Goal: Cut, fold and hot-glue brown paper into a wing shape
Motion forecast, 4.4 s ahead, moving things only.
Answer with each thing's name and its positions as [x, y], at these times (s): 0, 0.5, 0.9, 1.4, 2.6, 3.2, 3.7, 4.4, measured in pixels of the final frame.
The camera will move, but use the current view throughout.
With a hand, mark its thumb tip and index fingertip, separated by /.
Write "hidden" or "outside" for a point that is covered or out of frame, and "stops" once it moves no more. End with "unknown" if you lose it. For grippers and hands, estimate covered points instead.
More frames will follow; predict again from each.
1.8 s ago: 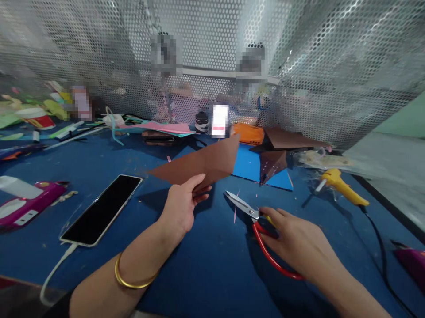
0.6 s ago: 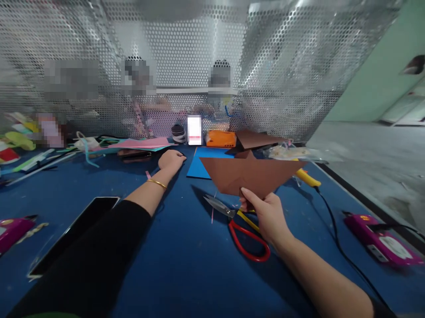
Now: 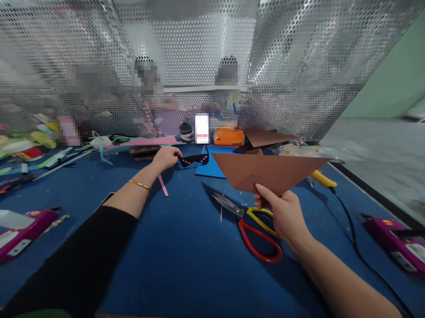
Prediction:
plain brown triangular paper sheet: [266, 171] [256, 174] [244, 176] [228, 186] [219, 191] [223, 192] [209, 214] [207, 239]
left hand: [184, 154]/[183, 150] [188, 154]/[186, 151] [205, 178]/[216, 186] [236, 201]/[231, 199] [235, 211]/[234, 209] [223, 205]/[223, 204] [207, 245]/[219, 276] [206, 263]/[211, 266]
right hand: [256, 185]/[257, 192] [254, 186]/[253, 195] [249, 193]/[248, 200] [244, 203]/[246, 213] [238, 210]/[239, 207] [237, 216]/[231, 213] [233, 227]/[225, 223] [224, 256]/[221, 256]

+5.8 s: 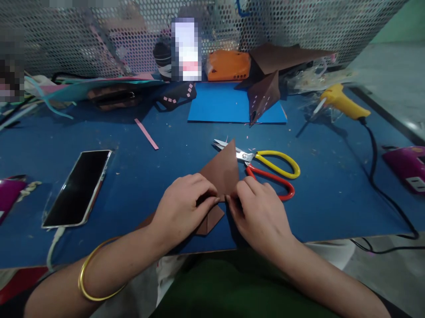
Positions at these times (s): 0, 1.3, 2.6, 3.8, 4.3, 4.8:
plain brown triangular paper sheet: [211, 183] [213, 182] [213, 179] [202, 196] stops
folded brown paper wing with glue marks: [263, 95] [263, 95] [263, 95] [271, 55] [221, 88] [226, 86]
left hand: [217, 196]/[215, 200] [220, 198]/[218, 203] [219, 195]/[219, 201] [240, 109]/[241, 115] [233, 106]/[231, 114] [237, 104]/[237, 110]
right hand: [232, 192]/[235, 203] [255, 211]/[245, 205] [238, 201]/[230, 203] [295, 77]/[291, 73] [242, 121]/[241, 118] [250, 117]/[243, 113]

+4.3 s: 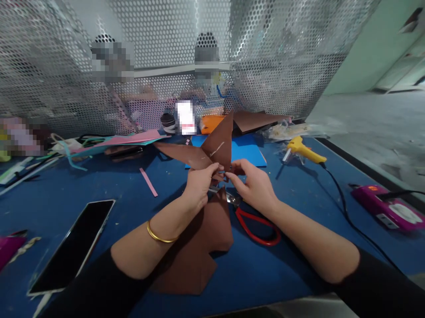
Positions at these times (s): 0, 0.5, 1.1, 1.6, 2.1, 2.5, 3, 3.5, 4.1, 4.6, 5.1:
folded brown paper wing with glue marks: [211, 150] [215, 149] [219, 150] [221, 150] [220, 150] [217, 151] [221, 151] [222, 152] [228, 152] [228, 146] [235, 157]
left hand: [221, 162]/[220, 167] [223, 162]/[224, 165] [223, 163]/[228, 161] [233, 166]/[234, 163] [226, 165]/[228, 165] [228, 166]/[227, 166] [229, 166]/[227, 167] [225, 163]/[226, 164] [225, 159]/[232, 164] [221, 154]/[219, 159] [223, 218]/[223, 216]
right hand: [229, 173]/[228, 170] [235, 169]/[229, 167] [235, 167]/[234, 169] [239, 163]/[244, 166] [232, 169]/[235, 169] [238, 164]/[242, 169] [229, 170]/[233, 176] [227, 171]/[232, 175] [229, 170]/[232, 174] [245, 156]/[253, 162] [244, 183]/[241, 181]

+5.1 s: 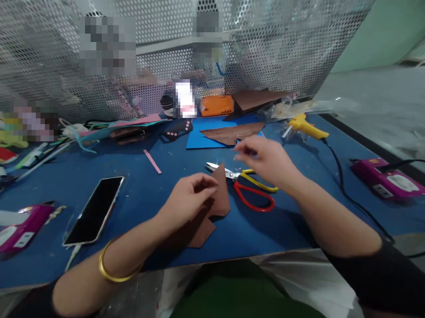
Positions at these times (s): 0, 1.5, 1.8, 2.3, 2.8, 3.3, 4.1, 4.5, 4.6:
plain brown triangular paper sheet: [203, 212] [205, 201] [206, 201] stops
left hand: [218, 187]/[219, 187] [211, 215]/[214, 220] [211, 215]/[213, 220] [212, 215]/[214, 221] [208, 212]/[210, 218] stops
right hand: [239, 157]/[237, 155] [224, 216]/[220, 220] [226, 217]/[222, 222] [225, 216]/[222, 220] [226, 214]/[226, 221] [224, 217]/[222, 225] [222, 217]/[220, 224] [223, 215]/[224, 225] [224, 215]/[226, 225]

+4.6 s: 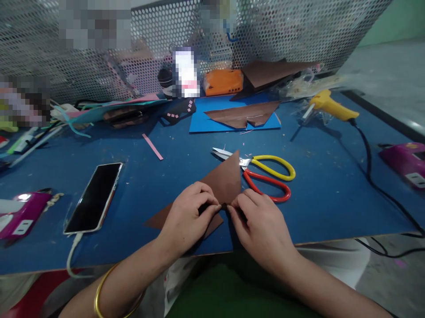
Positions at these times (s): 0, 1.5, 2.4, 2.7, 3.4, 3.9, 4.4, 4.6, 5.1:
plain brown triangular paper sheet: [215, 186] [216, 188] [211, 192] [209, 191] [199, 185] [207, 191] [208, 190] stops
left hand: [216, 202]/[218, 210] [222, 202]/[225, 205] [227, 230]/[224, 205] [218, 226]/[220, 210] [183, 207]/[197, 197] [192, 212]/[199, 208] [195, 216]/[200, 214] [195, 216]/[199, 214] [194, 210]/[196, 211]
right hand: [233, 204]/[235, 215] [238, 229]/[227, 207] [237, 235]/[229, 212] [239, 232]/[228, 211] [222, 209]/[209, 196] [214, 226]/[205, 221] [213, 207]/[210, 209] [207, 208]/[202, 212] [207, 207]/[202, 211]

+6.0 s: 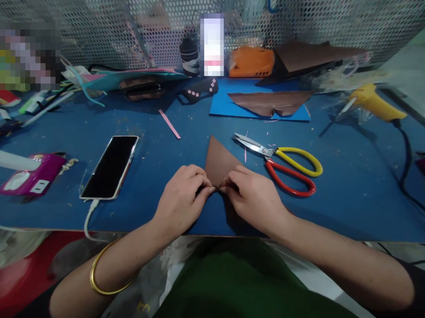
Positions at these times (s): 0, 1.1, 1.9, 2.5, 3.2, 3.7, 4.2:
plain brown triangular paper sheet: [226, 168] [226, 167] [227, 166] [238, 181] stops
left hand: [212, 185]/[210, 190] [213, 189]/[211, 190] [216, 184]/[210, 187] [217, 205]/[224, 190] [230, 220]/[225, 192] [233, 223]/[225, 192] [234, 223]/[227, 192]
right hand: [227, 185]/[226, 189] [225, 185]/[225, 190] [225, 186]/[227, 189] [245, 222]/[226, 204] [243, 231]/[227, 206] [245, 232]/[227, 209] [247, 231]/[228, 208]

